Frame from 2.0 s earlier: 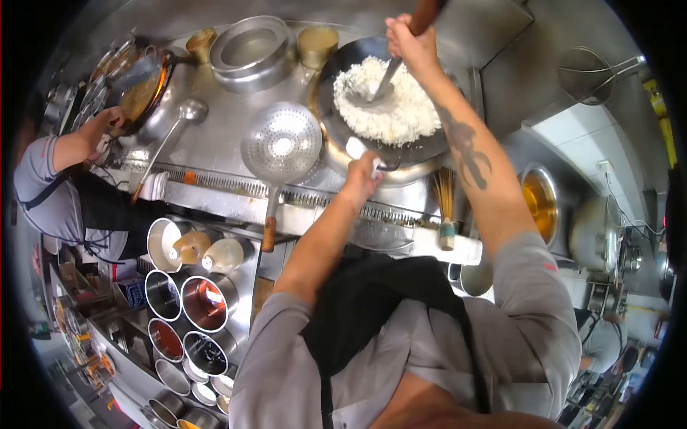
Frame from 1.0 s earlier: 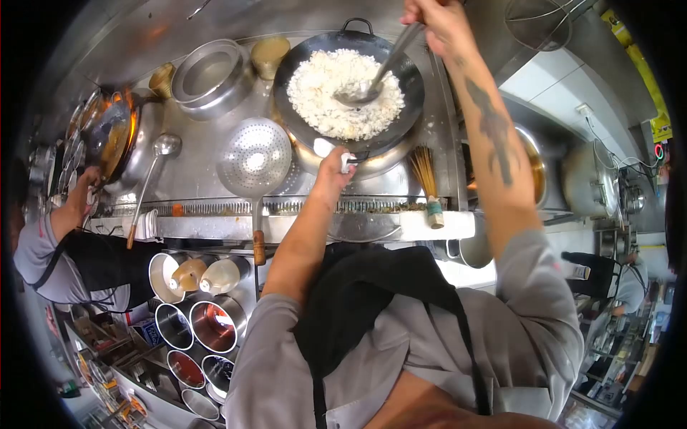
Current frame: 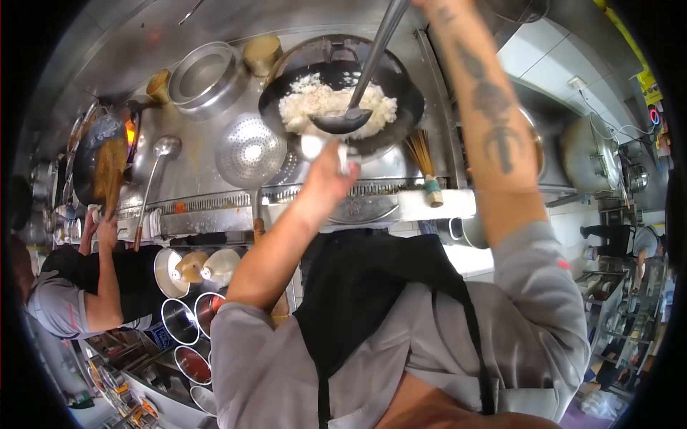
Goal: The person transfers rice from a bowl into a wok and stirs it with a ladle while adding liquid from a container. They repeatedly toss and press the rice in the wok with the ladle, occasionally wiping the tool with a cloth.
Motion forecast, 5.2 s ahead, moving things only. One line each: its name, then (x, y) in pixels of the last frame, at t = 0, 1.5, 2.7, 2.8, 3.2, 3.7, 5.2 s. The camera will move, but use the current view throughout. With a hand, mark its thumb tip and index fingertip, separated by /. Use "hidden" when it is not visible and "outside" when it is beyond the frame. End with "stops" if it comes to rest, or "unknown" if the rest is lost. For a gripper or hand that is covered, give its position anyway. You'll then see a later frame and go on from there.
black wok with rice: hidden (331, 82) (338, 80) (337, 81) (342, 101) (341, 107) (331, 82)
long steel ladle with wooden handle: hidden (316, 35) (371, 43) (387, 51) (370, 66) (371, 61) (310, 45)
small white cloth: hidden (322, 136) (324, 136) (323, 135) (321, 145) (318, 154) (323, 135)

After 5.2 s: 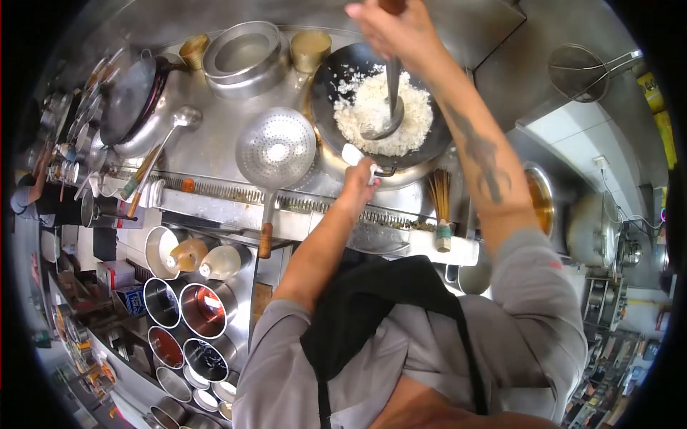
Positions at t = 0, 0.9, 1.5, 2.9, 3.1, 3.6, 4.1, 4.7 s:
black wok with rice: (381, 106) (383, 105) (383, 106) (384, 107) (385, 107) (386, 107) (393, 138) (409, 136)
long steel ladle with wooden handle: (393, 77) (462, 102) (443, 98) (429, 157) (460, 124) (398, 132) (449, 180) (455, 175)
small white cloth: (357, 159) (359, 160) (355, 159) (357, 159) (355, 159) (356, 159) (364, 180) (384, 212)
left hand: (372, 160)/(372, 161) (375, 158)/(375, 159) (372, 161)/(372, 163) (375, 163)/(373, 163) (373, 161)/(372, 161) (374, 160)/(373, 160) (387, 184)/(389, 180) (389, 213)/(388, 210)
right hand: (348, 15)/(367, 25) (505, 42)/(500, 51) (467, 35)/(468, 49) (444, 215)/(452, 199) (467, 178)/(474, 164) (412, 170)/(412, 160) (490, 224)/(486, 205) (489, 223)/(489, 200)

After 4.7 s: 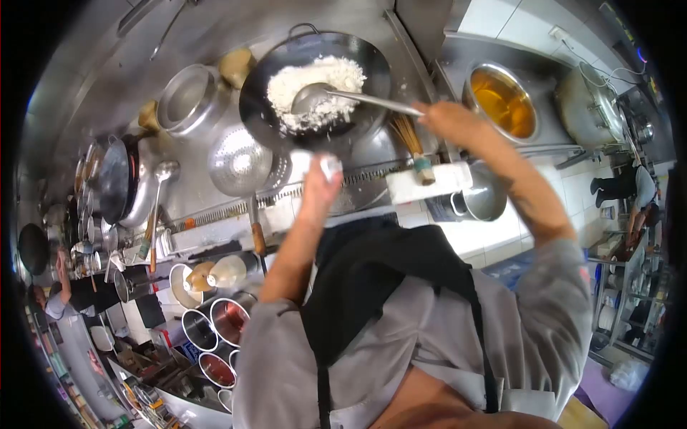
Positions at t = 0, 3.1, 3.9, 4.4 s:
black wok with rice: (315, 91) (319, 95) (316, 105) (305, 80)
long steel ladle with wooden handle: (367, 100) (375, 103) (376, 93) (326, 77)
small white cloth: (327, 165) (316, 153) (315, 183) (297, 135)
left hand: (332, 164)/(332, 162) (320, 150)/(322, 149) (323, 172)/(327, 173) (311, 129)/(311, 130)
right hand: (428, 126)/(419, 106) (428, 126)/(418, 112) (441, 120)/(435, 105) (346, 96)/(348, 98)

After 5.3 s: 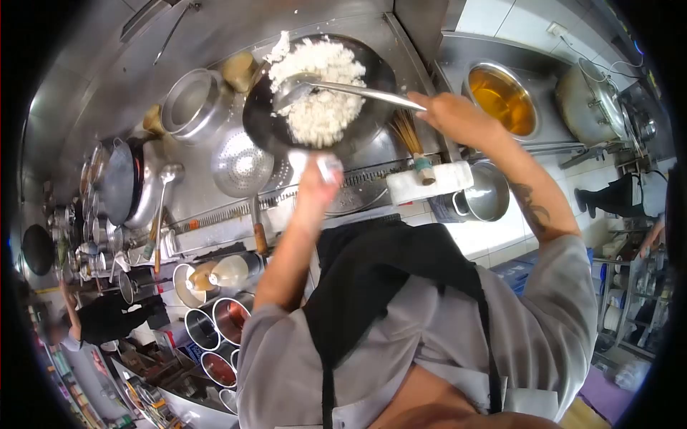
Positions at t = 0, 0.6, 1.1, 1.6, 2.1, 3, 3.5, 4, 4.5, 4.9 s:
black wok with rice: (319, 97) (311, 93) (302, 86) (300, 86) (303, 106) (311, 102) (302, 83) (309, 115) (318, 92) (314, 98)
long steel ladle with wooden handle: (361, 92) (374, 90) (332, 76) (315, 97) (362, 103) (369, 86) (330, 77) (361, 105) (367, 106) (369, 110)
small white cloth: (324, 166) (302, 157) (299, 137) (300, 136) (301, 154) (324, 177) (299, 136) (310, 175) (316, 148) (312, 151)
left hand: (326, 167)/(329, 165) (315, 152)/(319, 153) (313, 129)/(312, 130) (314, 129)/(315, 130) (318, 146)/(323, 147) (318, 161)/(323, 163) (313, 130)/(313, 130) (328, 153)/(331, 152) (318, 145)/(325, 146) (316, 148)/(318, 148)
right hand: (426, 119)/(415, 99) (446, 118)/(438, 100) (355, 94)/(357, 91) (353, 117)/(352, 109) (421, 117)/(411, 103) (433, 115)/(427, 95) (352, 92)/(354, 93) (418, 119)/(413, 106) (422, 123)/(414, 113) (420, 129)/(412, 117)

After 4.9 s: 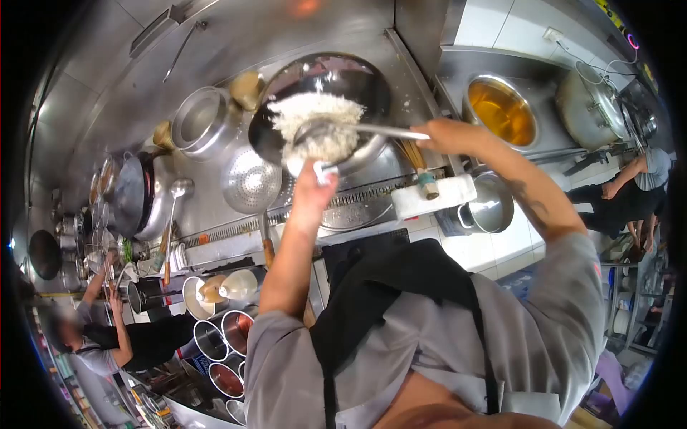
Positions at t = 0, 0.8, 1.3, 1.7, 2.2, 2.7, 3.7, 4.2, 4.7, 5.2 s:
black wok with rice: (319, 118) (321, 131) (310, 100) (307, 101) (311, 122) (323, 121) (310, 101) (307, 102) (314, 125) (325, 117)
long steel ladle with wooden handle: (371, 129) (366, 106) (346, 113) (344, 74) (361, 111) (366, 129) (350, 114) (332, 94) (360, 121) (367, 127)
small white cloth: (318, 169) (324, 213) (306, 154) (304, 154) (314, 174) (336, 195) (312, 156) (307, 154) (316, 180) (327, 174)
left hand: (322, 166)/(324, 166) (332, 197)/(336, 197) (317, 150)/(318, 151) (317, 148)/(317, 150) (328, 162)/(331, 163) (327, 184)/(334, 183) (319, 148)/(320, 149) (319, 147)/(320, 149) (330, 165)/(332, 165) (343, 179)/(341, 175)
right hand: (421, 146)/(412, 134) (420, 133)/(418, 116) (382, 128)/(376, 135) (361, 97)/(365, 98) (417, 129)/(413, 118) (415, 142)/(407, 129) (381, 125)/(378, 132) (345, 111)/(346, 110) (415, 137)/(408, 125) (424, 148)/(412, 134)

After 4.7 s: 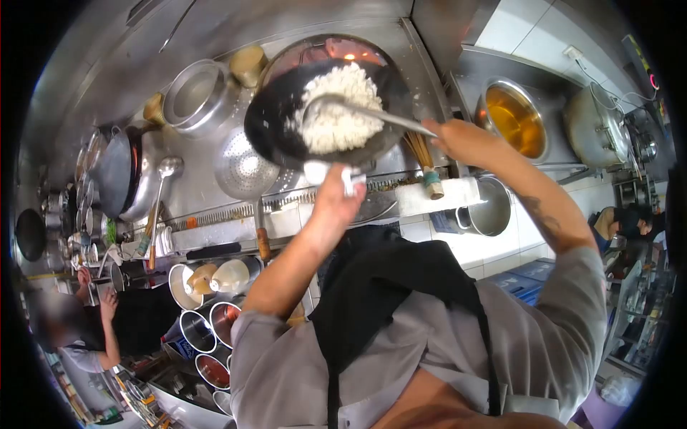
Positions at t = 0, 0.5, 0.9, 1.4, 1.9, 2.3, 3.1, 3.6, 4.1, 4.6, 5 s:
black wok with rice: (327, 113) (343, 106) (336, 113) (322, 86) (324, 91) (339, 100) (333, 114) (330, 104) (334, 118) (320, 85) (320, 85)
long steel ladle with wooden handle: (380, 115) (387, 123) (380, 100) (390, 67) (379, 95) (386, 95) (384, 110) (381, 91) (387, 93) (363, 109) (341, 89)
small white cloth: (324, 173) (339, 169) (331, 201) (313, 142) (315, 147) (336, 176) (329, 205) (330, 181) (327, 200) (311, 142) (310, 140)
left hand: (342, 158)/(343, 158) (356, 176)/(353, 171) (342, 183)/(347, 185) (327, 137)/(329, 138) (331, 145)/(333, 146) (345, 167)/(348, 166) (342, 190)/(346, 189) (333, 176)/(336, 175) (337, 182)/(341, 182) (326, 139)/(326, 140) (324, 136)/(326, 137)
right hand: (437, 140)/(430, 125) (446, 153)/(433, 136) (429, 128)/(425, 114) (418, 97)/(421, 94) (429, 125)/(424, 114) (430, 131)/(423, 114) (430, 138)/(425, 124) (443, 129)/(438, 111) (445, 127)/(440, 108) (390, 124)/(388, 128) (364, 115)/(364, 111)

